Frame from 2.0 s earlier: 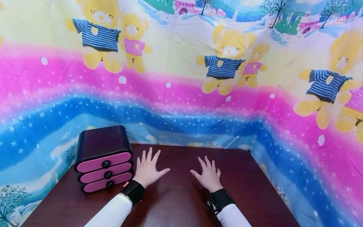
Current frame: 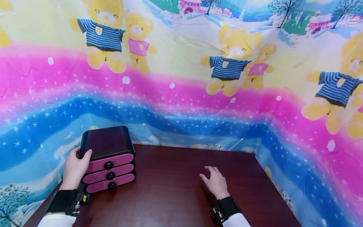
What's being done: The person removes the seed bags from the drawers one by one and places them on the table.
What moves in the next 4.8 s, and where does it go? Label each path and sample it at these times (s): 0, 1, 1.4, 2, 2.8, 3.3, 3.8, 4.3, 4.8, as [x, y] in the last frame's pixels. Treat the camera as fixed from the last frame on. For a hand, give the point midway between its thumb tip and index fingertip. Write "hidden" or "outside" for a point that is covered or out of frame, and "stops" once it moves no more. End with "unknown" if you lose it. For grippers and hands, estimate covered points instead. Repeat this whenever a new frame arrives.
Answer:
black and pink three-drawer cabinet: [108, 157] [130, 156] [147, 155] [169, 154] [176, 152] [177, 151] [177, 151] [177, 150] [175, 144]
pink drawer with black knob: [109, 163] [131, 163] [147, 161] [168, 160] [176, 158] stops
left hand: [82, 148] [107, 148] [127, 146] [151, 143] [160, 141] [162, 140] [161, 140] [158, 147] [156, 149]
right hand: [203, 172] [207, 172] [207, 172] [205, 168] [196, 161] [195, 161] [197, 157] [197, 158] [190, 157]

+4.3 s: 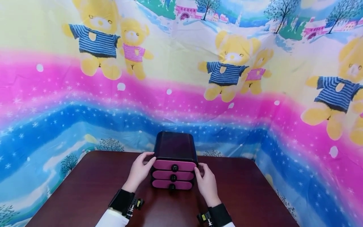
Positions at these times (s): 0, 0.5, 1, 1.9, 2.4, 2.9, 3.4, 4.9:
black and pink three-drawer cabinet: [175, 160] [174, 152] stops
pink drawer with black knob: [175, 166] [174, 166] [172, 165] [174, 169] [173, 174] stops
right hand: [196, 167] [189, 165] [173, 170] [174, 180] [173, 188] [174, 190] [186, 173] [184, 178]

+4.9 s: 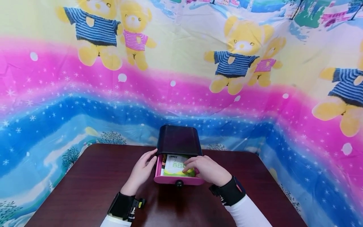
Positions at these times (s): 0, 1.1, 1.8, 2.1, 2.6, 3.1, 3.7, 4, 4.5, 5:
green and white seed packet: [178, 165] [188, 162] [223, 145] [224, 145] [218, 156] [213, 160] [213, 165] stops
right hand: [189, 174] [204, 161] [241, 151] [241, 151] [227, 156] [222, 163] [220, 173] [219, 178] [216, 180] [213, 178]

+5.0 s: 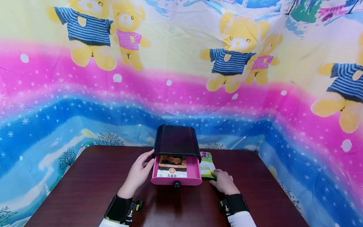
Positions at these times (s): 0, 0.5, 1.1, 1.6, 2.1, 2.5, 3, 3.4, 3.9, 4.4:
green and white seed packet: [207, 165] [206, 164] [199, 164] stops
right hand: [211, 178] [210, 177] [211, 167] [195, 165] [185, 173] [183, 174] [182, 175] [181, 176] [182, 172] [191, 165]

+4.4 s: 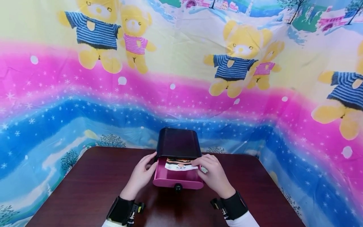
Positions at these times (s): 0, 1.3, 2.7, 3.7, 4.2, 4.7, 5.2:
seed packet with orange flowers: [180, 165] [226, 152] [225, 169] [224, 172] [225, 171] stops
right hand: [194, 168] [240, 157] [236, 176] [233, 183] [228, 185] stops

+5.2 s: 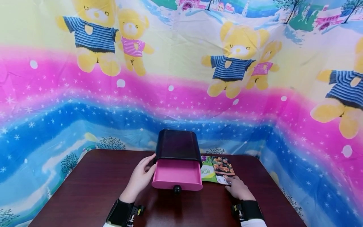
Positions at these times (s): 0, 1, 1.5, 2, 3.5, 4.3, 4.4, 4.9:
pink drawer with black knob: [178, 176] [178, 176] [177, 176] [177, 174] [178, 166] stops
left hand: [156, 160] [158, 165] [159, 171] [158, 167] [158, 160] [158, 161] [158, 162] [158, 165]
right hand: [226, 184] [199, 168] [194, 174] [197, 169] [196, 160] [196, 161] [197, 161] [186, 176]

